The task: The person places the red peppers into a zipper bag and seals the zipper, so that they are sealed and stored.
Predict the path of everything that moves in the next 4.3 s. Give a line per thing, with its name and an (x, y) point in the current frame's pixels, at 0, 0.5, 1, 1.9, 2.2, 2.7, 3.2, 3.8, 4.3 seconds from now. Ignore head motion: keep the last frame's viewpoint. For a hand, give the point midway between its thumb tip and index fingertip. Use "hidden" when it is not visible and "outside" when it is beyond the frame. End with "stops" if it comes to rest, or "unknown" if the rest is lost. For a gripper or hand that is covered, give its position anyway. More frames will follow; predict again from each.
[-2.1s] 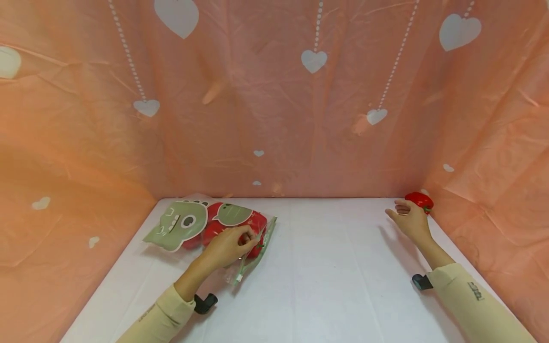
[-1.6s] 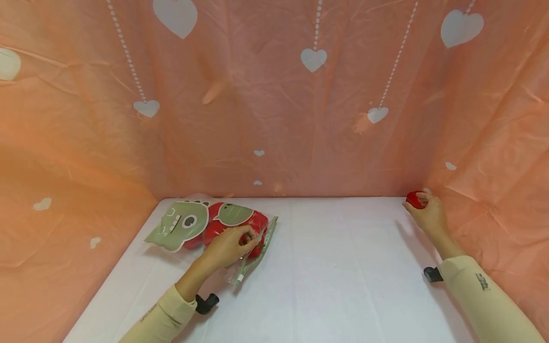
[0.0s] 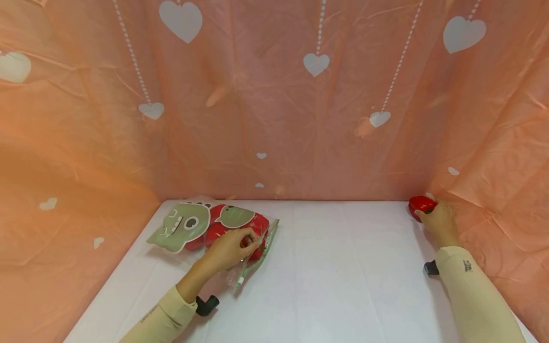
red bell pepper: (422, 207) (417, 207) (406, 206) (372, 206) (357, 208) (336, 211) (321, 217) (297, 228) (285, 233)
right hand: (424, 208) (419, 208) (407, 206) (372, 206) (358, 207) (339, 211) (323, 218) (300, 229) (288, 235)

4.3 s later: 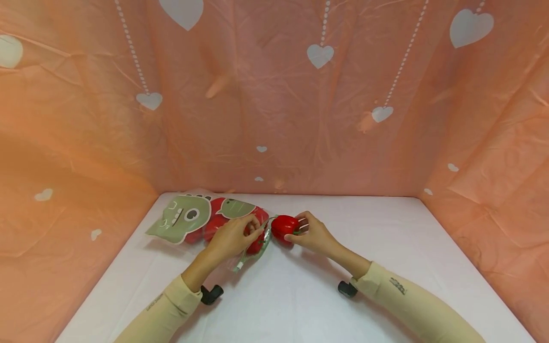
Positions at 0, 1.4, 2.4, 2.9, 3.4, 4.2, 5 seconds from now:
red bell pepper: (285, 228) (269, 228) (263, 228) (258, 225) (256, 223) stops
left hand: (257, 233) (260, 233) (260, 235) (259, 235) (259, 236) (251, 244) (235, 266)
right hand: (287, 230) (272, 227) (269, 229) (267, 228) (264, 229) (265, 235) (258, 265)

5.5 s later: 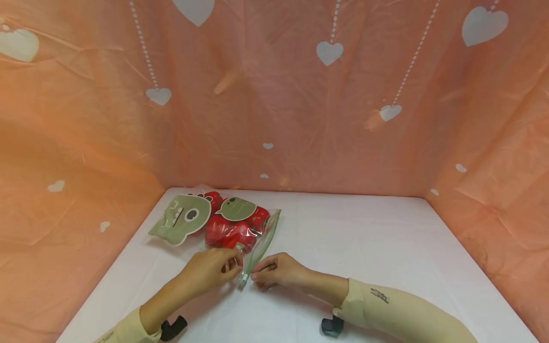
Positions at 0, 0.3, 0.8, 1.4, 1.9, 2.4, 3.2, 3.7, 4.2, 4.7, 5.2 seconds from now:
left hand: (237, 270) (234, 274) (232, 279) (229, 284) (233, 288) (234, 285) (234, 278) stops
right hand: (249, 277) (245, 279) (243, 278) (241, 275) (240, 274) (239, 274) (237, 273) (235, 274) (240, 269) (244, 264) (248, 257)

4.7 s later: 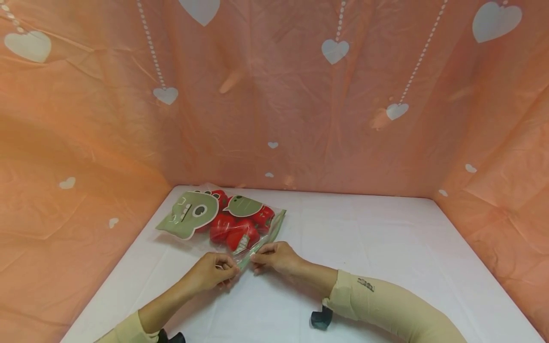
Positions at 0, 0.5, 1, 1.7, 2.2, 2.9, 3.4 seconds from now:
right hand: (248, 261) (252, 254) (257, 247) (264, 240) (267, 234) (275, 226) (283, 218)

